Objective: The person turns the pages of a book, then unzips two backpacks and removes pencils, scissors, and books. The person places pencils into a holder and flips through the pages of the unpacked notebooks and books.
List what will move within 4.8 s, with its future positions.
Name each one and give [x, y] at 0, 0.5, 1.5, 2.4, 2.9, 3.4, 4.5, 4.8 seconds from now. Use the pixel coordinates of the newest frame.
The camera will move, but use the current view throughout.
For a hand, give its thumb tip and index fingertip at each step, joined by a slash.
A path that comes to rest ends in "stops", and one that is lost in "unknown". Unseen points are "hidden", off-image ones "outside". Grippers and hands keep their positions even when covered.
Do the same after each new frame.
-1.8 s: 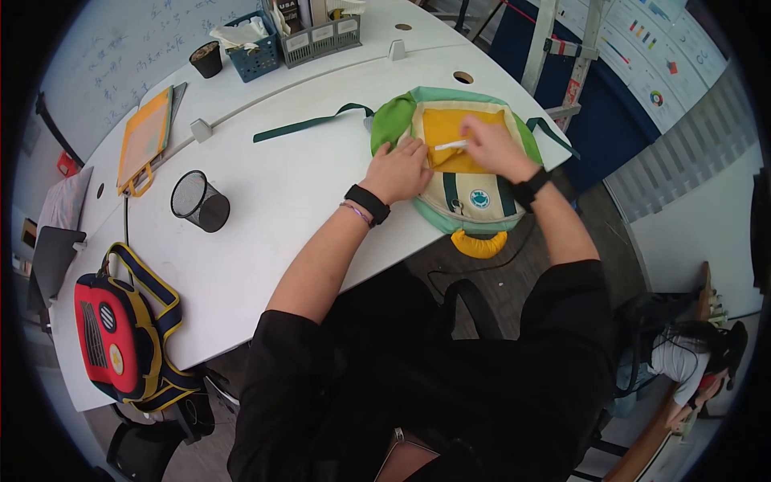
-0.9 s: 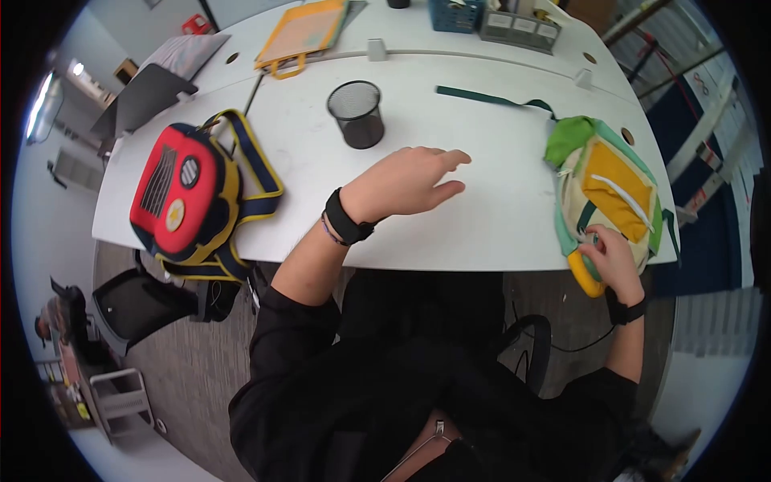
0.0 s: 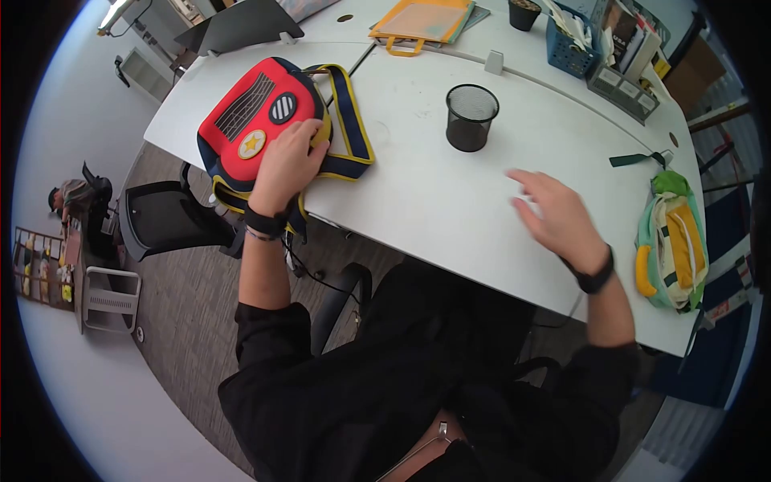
black mesh pen holder: [471, 117] [484, 76] [490, 73] stops
left hand: [325, 144]/[319, 127] [332, 86]/[324, 73] [320, 112]/[304, 100] [323, 131]/[316, 135] [263, 202]/[262, 192] [217, 186]/[214, 195] [250, 171]/[239, 151] [235, 164]/[232, 155]
right hand: [522, 199]/[518, 173] [475, 91]/[475, 78] [342, 147]/[341, 134] [321, 95]/[316, 89] [304, 117]/[299, 92] [289, 101]/[283, 89] [273, 182]/[276, 149] [272, 170]/[270, 135]

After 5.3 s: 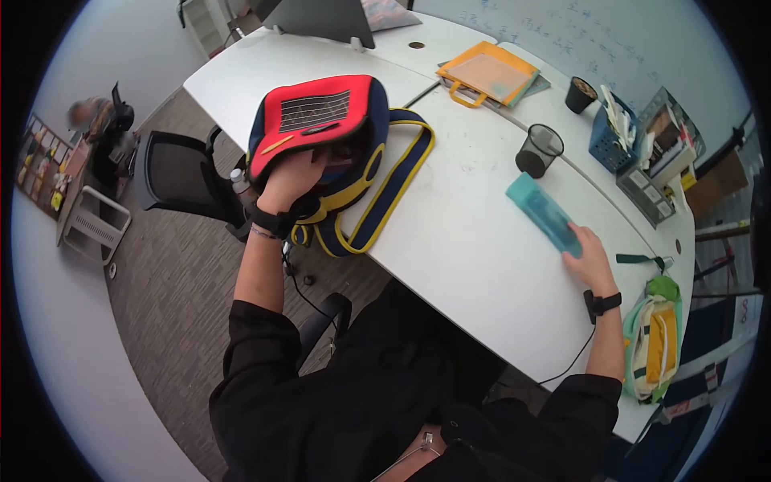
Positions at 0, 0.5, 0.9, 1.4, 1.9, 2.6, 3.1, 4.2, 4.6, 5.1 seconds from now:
red and navy backpack: [319, 139] [323, 138] [324, 142] [329, 143] [343, 155] [309, 179] [309, 179] [338, 154] stops
teal pencil case: [542, 213] [569, 215] [569, 215] [569, 215] [569, 215] [569, 215] [569, 215] [571, 203] stops
red-handled scissors: hidden hidden hidden hidden [346, 160] [483, 217] [509, 248] [521, 247] stops
left hand: [325, 150]/[327, 140] [350, 152]/[353, 128] [347, 155]/[349, 135] [344, 158]/[350, 133] [333, 162]/[340, 147] [460, 282]/[479, 279] [484, 297]/[503, 277] [309, 141]/[311, 124] [305, 147]/[304, 125] [312, 153]/[311, 130]
right hand: [565, 256]/[567, 227] [619, 278]/[625, 258] [649, 463]/[630, 461] [665, 449]/[648, 449] [617, 287]/[615, 271] [504, 280]/[497, 277] [537, 253]/[529, 266] [574, 228]/[581, 228] [577, 222]/[577, 212] outside

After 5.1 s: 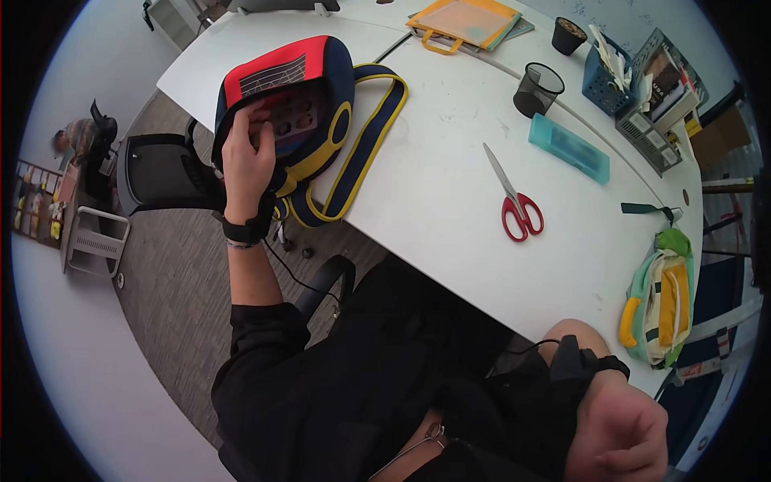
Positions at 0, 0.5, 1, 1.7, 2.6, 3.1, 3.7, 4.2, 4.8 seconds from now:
red and navy backpack: [287, 114] [299, 110] [322, 108] [324, 105] [322, 104] [317, 105] [290, 111] [293, 112] [288, 106]
purple picture book: [293, 118] [293, 118] hidden hidden hidden hidden hidden hidden [285, 84]
left hand: [266, 125]/[261, 102] [270, 127]/[266, 104] [270, 127]/[266, 106] [279, 132]/[274, 110] [276, 142]/[263, 119] [275, 143]/[265, 122] [288, 138]/[298, 105] [284, 127]/[294, 95] [265, 105]/[272, 80]
right hand: outside [558, 419]/[565, 389] [531, 437]/[516, 438] [559, 345]/[549, 325] [579, 163]/[589, 149] [593, 164]/[598, 157] [523, 175]/[520, 149] [513, 187]/[513, 166] [504, 192]/[504, 171]

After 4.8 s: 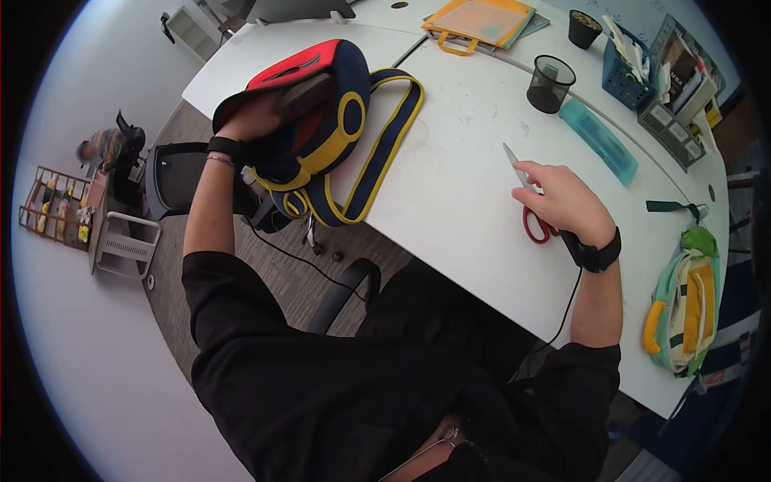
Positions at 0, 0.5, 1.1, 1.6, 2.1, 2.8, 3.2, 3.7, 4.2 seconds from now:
red and navy backpack: [304, 114] [304, 122] [304, 115] [301, 121] [296, 114] [311, 171] [326, 129] [307, 102] [307, 102]
red-handled scissors: [529, 196] [529, 196] [529, 196] [529, 196] [529, 196] [529, 196] [529, 196] [529, 196] [640, 253]
purple picture book: [304, 93] hidden hidden hidden [319, 110] hidden hidden [333, 16] [551, 174]
grey-blue spiral notebook: hidden hidden hidden hidden [319, 121] hidden hidden [364, 26] hidden
orange and blue book: hidden hidden hidden hidden [322, 128] [305, 55] [257, 27] [426, 54] [623, 234]
left hand: [285, 114]/[291, 89] [307, 135]/[316, 109] [309, 137]/[320, 110] [287, 120]/[286, 94] [289, 137]/[287, 106] [263, 86]/[241, 55] [227, 33]/[206, 18] [380, 70]/[346, 34] [548, 210]/[568, 196]
right hand: [521, 191]/[521, 170] [397, 257]/[396, 240] [334, 178]/[330, 164] [338, 189]/[332, 176] [369, 128]/[377, 117] [375, 124]/[369, 107] [382, 99]/[384, 96] [475, 193]/[479, 171] [628, 278]/[637, 280]

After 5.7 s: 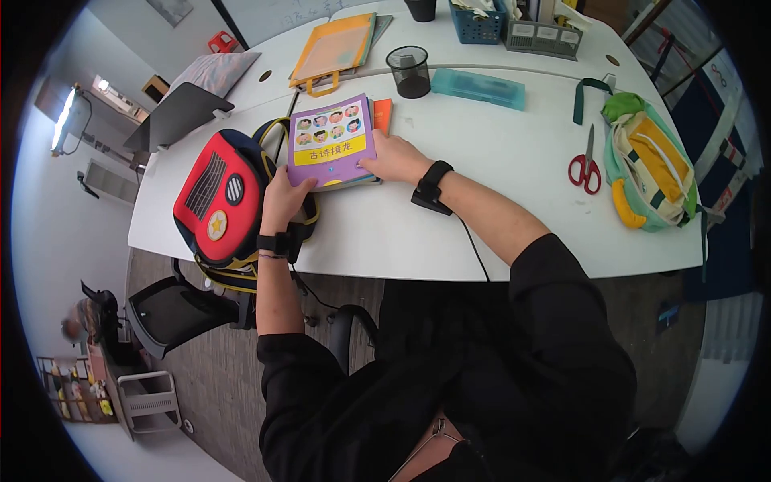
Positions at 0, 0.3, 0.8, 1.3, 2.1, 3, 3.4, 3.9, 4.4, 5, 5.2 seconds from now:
purple picture book: [330, 141] [337, 139] [478, 116] [499, 160] [466, 162] [467, 196] stops
grey-blue spiral notebook: [352, 183] [352, 183] [352, 183] [342, 140] [352, 141] [480, 147] [484, 147] [481, 142] [475, 136] [451, 97] [441, 94]
orange and blue book: [382, 117] [382, 117] [382, 117] [382, 117] [388, 130] [540, 129] [473, 148] stops
left hand: [314, 181]/[294, 170] [314, 163]/[317, 157] [447, 169]/[441, 137] [334, 141]/[310, 136] [345, 158]/[319, 150] [445, 154]/[437, 133] [482, 174]/[473, 136] [468, 151]/[470, 135] [450, 136]/[444, 109] [427, 113]/[410, 89] [440, 114]/[420, 86]
right hand: [365, 164]/[379, 143] [375, 162]/[385, 138] [534, 132]/[519, 125] [533, 168]/[540, 145] [492, 173]/[502, 139] [515, 135]/[519, 133] [515, 148]/[525, 141] [505, 149]/[515, 135] [508, 148]/[508, 125] [480, 98]/[470, 100] [456, 101]/[452, 101]

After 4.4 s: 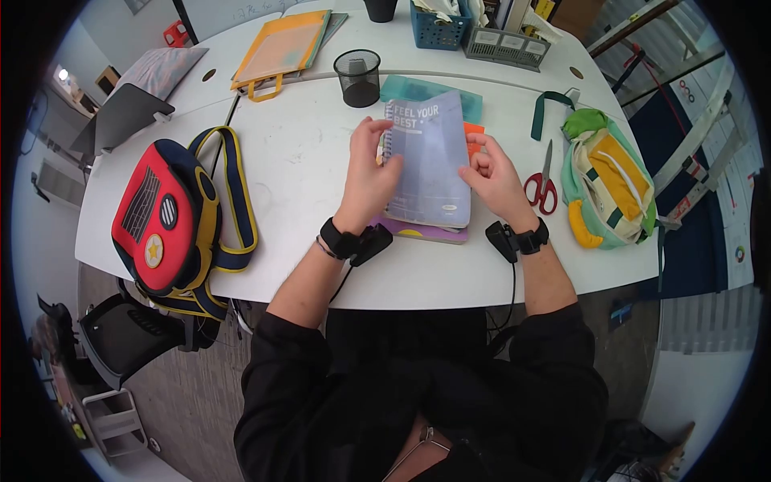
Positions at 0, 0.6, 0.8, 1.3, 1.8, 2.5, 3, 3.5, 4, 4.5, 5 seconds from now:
grey-blue spiral notebook: [426, 160] [409, 120] [397, 117] [393, 129] [397, 116] [405, 113] [401, 117] [407, 115] stops
left hand: [398, 156]/[393, 127] [374, 132]/[357, 103] [389, 135]/[368, 100] [400, 163]/[366, 94] [331, 119]/[326, 93] [332, 132]/[336, 110] [335, 132]/[339, 114] [335, 133]/[339, 115] stops
right hand: [462, 170]/[463, 144] [436, 120]/[425, 120] [408, 122]/[404, 120] [408, 143]/[398, 143] [469, 114]/[459, 116] [487, 111]/[480, 109] [480, 108]/[474, 117] [491, 111]/[483, 110] [486, 115]/[497, 54] [488, 111]/[496, 61] [496, 101]/[504, 53]

